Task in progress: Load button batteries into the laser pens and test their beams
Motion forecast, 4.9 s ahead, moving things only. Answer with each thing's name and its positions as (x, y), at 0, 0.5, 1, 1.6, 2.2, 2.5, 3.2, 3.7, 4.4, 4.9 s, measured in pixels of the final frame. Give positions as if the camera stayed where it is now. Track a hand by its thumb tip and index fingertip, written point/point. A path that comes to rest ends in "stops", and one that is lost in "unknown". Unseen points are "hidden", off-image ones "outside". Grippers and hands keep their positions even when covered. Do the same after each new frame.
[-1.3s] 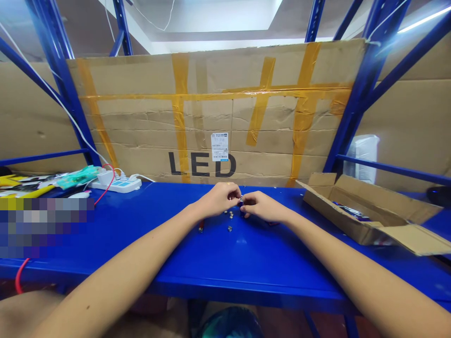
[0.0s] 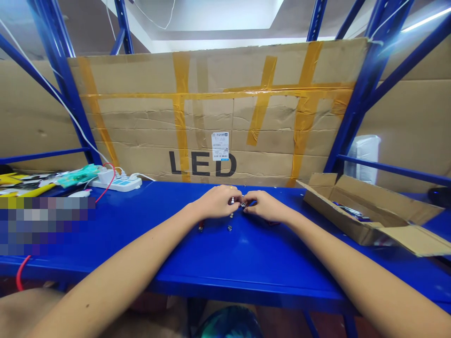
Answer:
left hand: (237, 203)/(242, 205) (238, 206)/(246, 208) (243, 210)/(248, 212) (243, 209)/(247, 209) (244, 210)/(249, 207) (231, 201)/(234, 202) (219, 210)/(221, 213) (240, 201)/(242, 204) (223, 211)/(228, 214) (239, 200)/(243, 202)

